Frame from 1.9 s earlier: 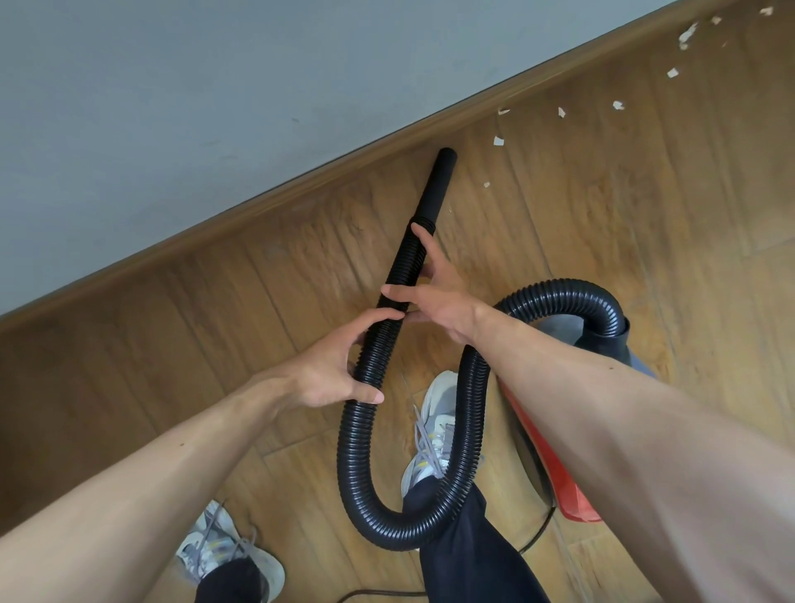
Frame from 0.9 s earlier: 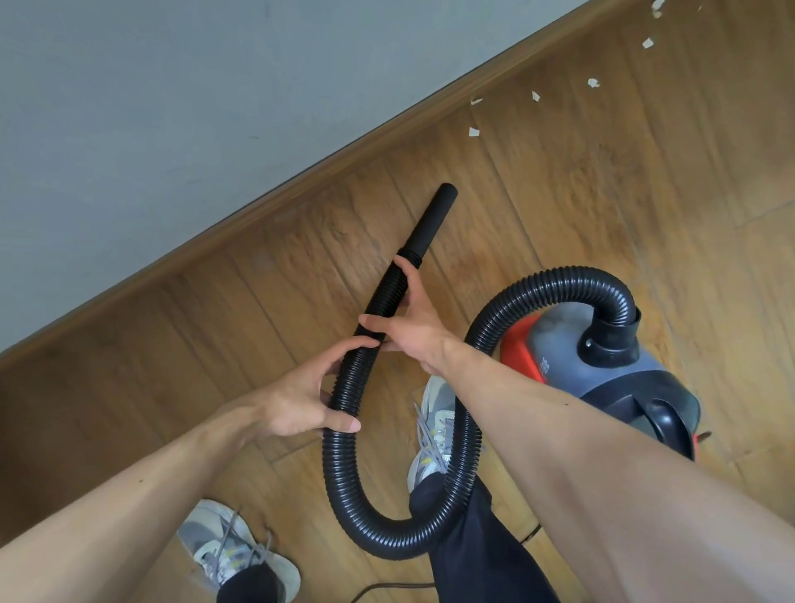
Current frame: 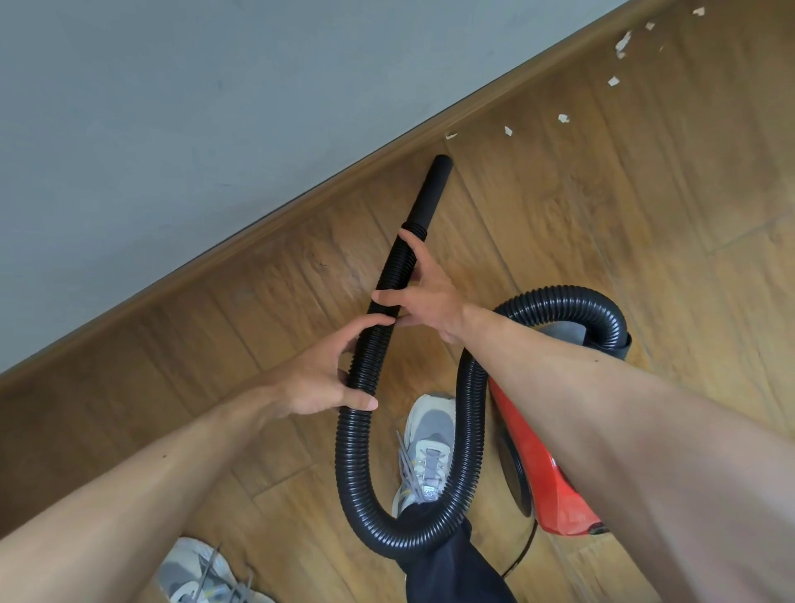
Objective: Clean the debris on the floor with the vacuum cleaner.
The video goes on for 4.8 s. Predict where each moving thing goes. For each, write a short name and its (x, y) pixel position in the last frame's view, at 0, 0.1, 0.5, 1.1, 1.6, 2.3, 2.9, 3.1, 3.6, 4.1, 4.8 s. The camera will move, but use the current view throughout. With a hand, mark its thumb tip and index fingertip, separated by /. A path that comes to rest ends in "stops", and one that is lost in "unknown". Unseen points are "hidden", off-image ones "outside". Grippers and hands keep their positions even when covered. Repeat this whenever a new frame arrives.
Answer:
black ribbed vacuum hose with nozzle: (365, 369) (368, 366) (390, 350) (426, 345) (443, 311) (459, 278) (459, 258) (462, 250) (496, 216) (553, 193) (573, 184)
left hand: (381, 409)/(400, 320) (386, 403)/(403, 314) (411, 385)/(421, 298) (448, 381)/(459, 294) (463, 352)/(485, 266) (474, 323)/(513, 242) (471, 303)/(509, 225) (474, 293)/(515, 215) (511, 257)/(554, 181) (580, 231)/(609, 147) (598, 226)/(619, 145)
right hand: (373, 301)/(395, 234) (375, 296)/(397, 229) (392, 281)/(408, 214) (426, 277)/(444, 211) (450, 248)/(475, 185) (476, 220)/(510, 166) (477, 204)/(514, 151) (482, 196)/(518, 142) (518, 160)/(554, 111) (564, 132)/(590, 81) (577, 127)/(597, 67)

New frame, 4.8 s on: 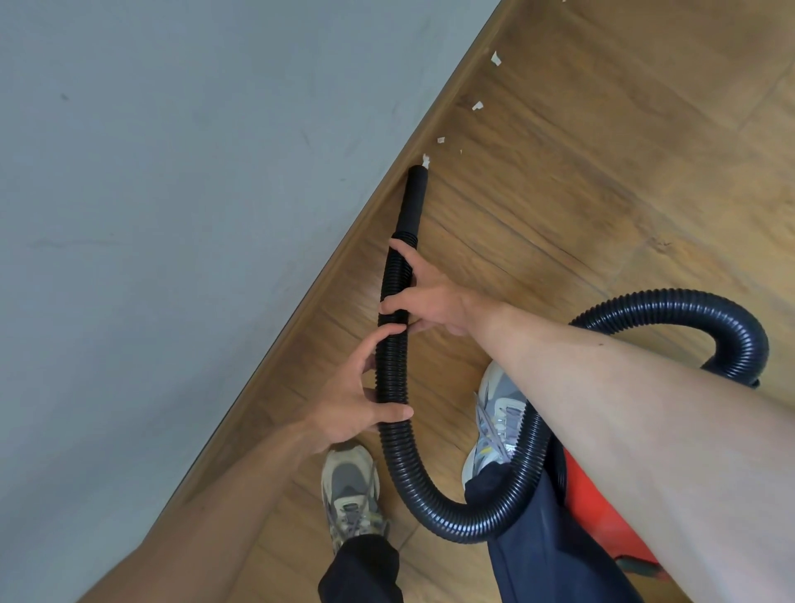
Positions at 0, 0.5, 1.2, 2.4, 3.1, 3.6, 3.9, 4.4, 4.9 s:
black ribbed vacuum hose with nozzle: (391, 373) (402, 361) (436, 345) (467, 277) (505, 237) (517, 230) (494, 226) (504, 190) (541, 116)
left hand: (415, 417)/(411, 329) (427, 401)/(423, 314) (460, 387)/(462, 299) (502, 312)/(498, 225) (544, 266)/(528, 183) (558, 263)/(545, 175) (535, 260)/(519, 174) (543, 219)/(530, 136) (584, 132)/(579, 43)
right hand: (381, 314)/(385, 241) (391, 300)/(396, 227) (428, 284)/(435, 213) (452, 218)/(457, 155) (482, 183)/(481, 123) (497, 176)/(496, 116) (473, 175)/(470, 114) (484, 138)/(487, 77) (525, 59)/(531, 8)

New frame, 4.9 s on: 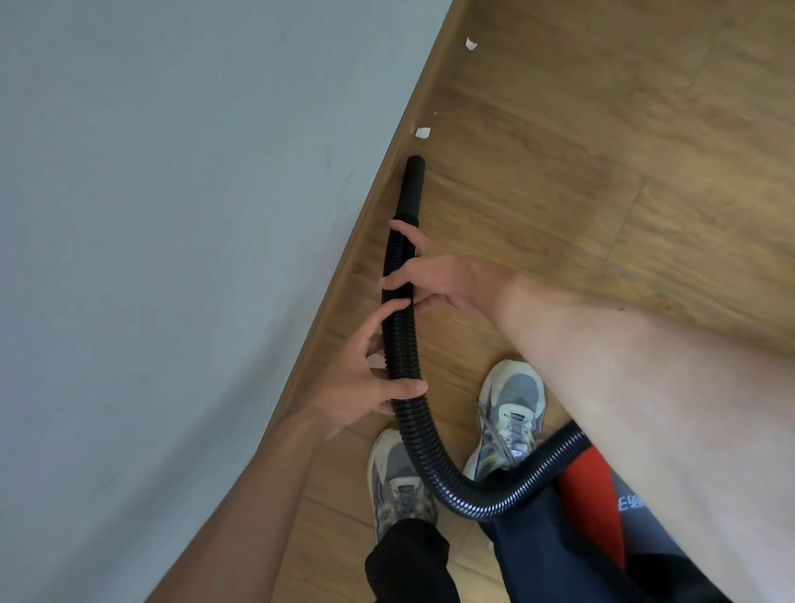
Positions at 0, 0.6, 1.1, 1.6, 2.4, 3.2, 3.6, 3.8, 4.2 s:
black ribbed vacuum hose with nozzle: (401, 351) (424, 330) (448, 297) (472, 276) (503, 218) (490, 194) (485, 181) (495, 165) (513, 143)
left hand: (430, 390)/(416, 297) (458, 367)/(437, 275) (486, 327)/(460, 240) (513, 305)/(488, 213) (547, 246)/(527, 154) (531, 219)/(509, 132) (527, 204)/(496, 128) (536, 186)/(506, 109) (559, 163)/(527, 82)
right hand: (382, 290)/(385, 225) (399, 272)/(395, 206) (420, 241)/(411, 178) (445, 218)/(433, 158) (476, 158)/(468, 102) (461, 142)/(457, 91) (452, 132)/(451, 87) (455, 115)/(455, 72) (473, 94)/(468, 53)

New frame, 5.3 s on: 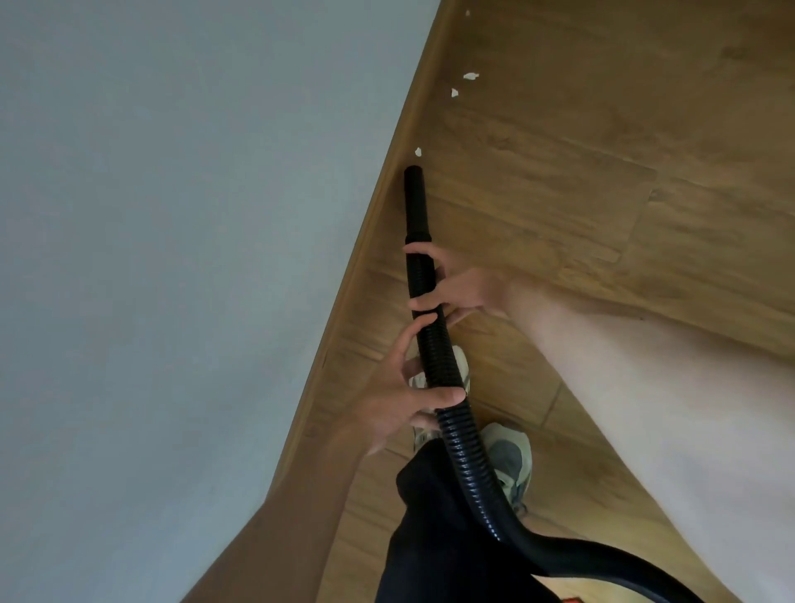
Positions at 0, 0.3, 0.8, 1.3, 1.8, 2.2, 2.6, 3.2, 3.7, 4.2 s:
black ribbed vacuum hose with nozzle: (439, 361) (442, 351) (442, 335) (475, 292) (483, 278) (507, 264) (513, 248) (545, 186) (535, 155) (544, 133)
left hand: (468, 403)/(446, 317) (468, 389)/(450, 311) (469, 368)/(449, 293) (503, 321)/(477, 246) (517, 306)/(490, 231) (541, 292)/(517, 214) (547, 275)/(523, 198) (585, 207)/(561, 121) (572, 175)/(549, 94) (575, 151)/(557, 75)
right hand: (411, 311)/(402, 252) (418, 305)/(411, 249) (414, 290)/(406, 236) (436, 245)/(426, 197) (450, 235)/(439, 187) (475, 219)/(467, 170) (482, 202)/(471, 154) (501, 140)/(486, 91) (493, 115)/(479, 66) (505, 91)/(496, 42)

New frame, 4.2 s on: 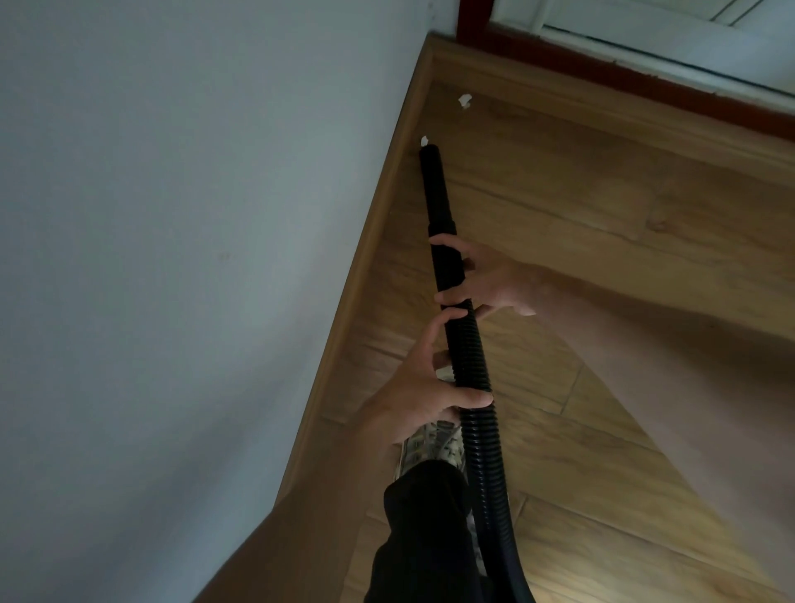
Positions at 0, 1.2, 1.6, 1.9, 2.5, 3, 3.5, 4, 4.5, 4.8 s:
black ribbed vacuum hose with nozzle: (468, 361) (488, 305) (479, 311) (468, 316) (525, 372) (697, 436) outside outside hidden hidden
left hand: (492, 405)/(476, 315) (514, 344)/(500, 257) (508, 351)/(490, 265) (492, 357)/(473, 272) (543, 427)/(564, 329) (722, 520)/outside outside outside unknown
right hand: (434, 303)/(427, 241) (459, 247)/(456, 189) (448, 256)/(445, 196) (431, 262)/(422, 203) (524, 303)/(544, 242) (716, 340)/(775, 261) outside unknown

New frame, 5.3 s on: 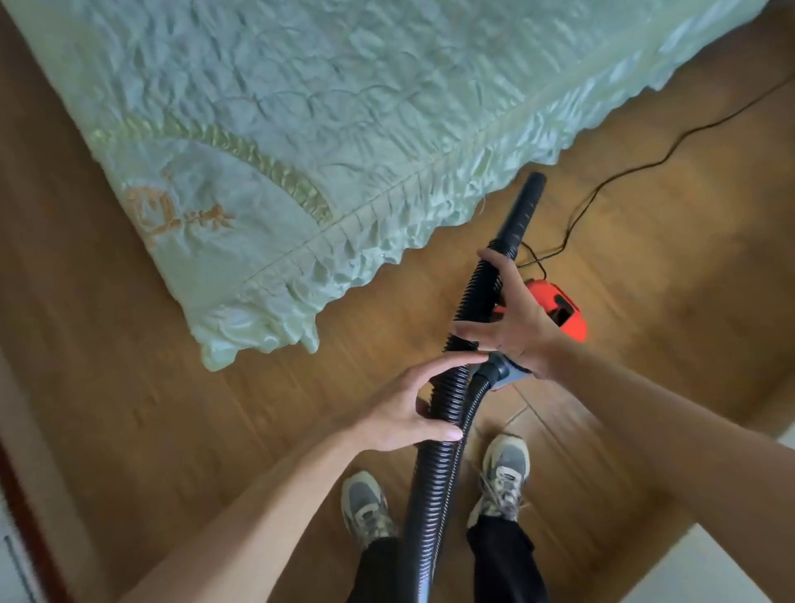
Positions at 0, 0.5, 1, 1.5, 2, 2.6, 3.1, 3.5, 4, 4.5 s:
black ribbed vacuum hose with nozzle: (448, 398) (593, 438) (647, 454) (619, 448) (599, 431) (584, 432) (584, 448) (590, 454) (577, 483) (542, 512)
left hand: (458, 431)/(483, 356) (604, 473)/(636, 410) (658, 483)/(694, 436) (630, 465)/(653, 430) (600, 450)/(621, 415) (586, 452)/(607, 415) (597, 461)/(611, 426) (598, 469)/(616, 432) (579, 502)/(614, 460) (541, 535)/(578, 498)
right hand: (452, 330)/(476, 252) (607, 387)/(632, 333) (657, 415)/(670, 373) (624, 413)/(627, 379) (570, 342)/(570, 303) (574, 350)/(574, 310) (590, 417)/(587, 392) (592, 425)/(593, 393) (590, 447)/(598, 411) (560, 477)/(575, 437)

